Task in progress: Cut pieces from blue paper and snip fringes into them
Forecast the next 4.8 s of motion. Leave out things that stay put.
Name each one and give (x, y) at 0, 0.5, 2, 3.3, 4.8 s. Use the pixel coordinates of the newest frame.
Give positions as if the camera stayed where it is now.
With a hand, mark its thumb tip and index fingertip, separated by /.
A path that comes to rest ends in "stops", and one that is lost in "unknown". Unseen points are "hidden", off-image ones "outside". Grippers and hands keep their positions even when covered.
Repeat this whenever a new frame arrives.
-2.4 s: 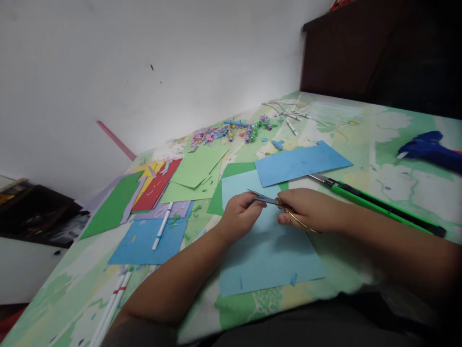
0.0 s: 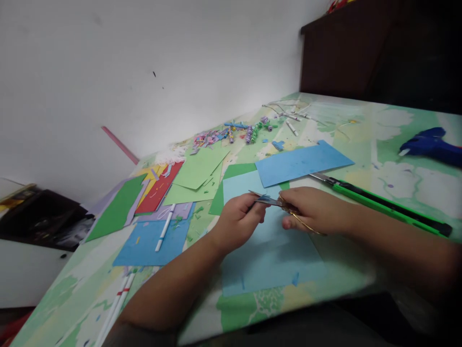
small blue paper piece: (263, 199) (265, 201) (264, 197) (255, 190) (265, 209)
left hand: (263, 202)/(261, 220) (264, 209)/(269, 218) (261, 204)/(264, 217) (258, 194)/(261, 204) (267, 212)/(270, 225)
right hand: (277, 225)/(290, 214) (275, 228)/(287, 214) (278, 224)/(292, 215) (280, 213)/(294, 206) (276, 243)/(282, 218)

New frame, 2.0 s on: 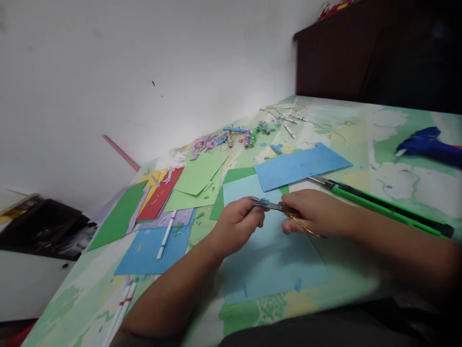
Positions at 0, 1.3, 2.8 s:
small blue paper piece: (263, 202) (253, 195) (264, 214)
left hand: (260, 209)/(263, 222) (257, 200)/(260, 209) (266, 217)/(270, 230)
right hand: (278, 228)/(292, 219) (279, 217)/(294, 210) (276, 249)/(282, 222)

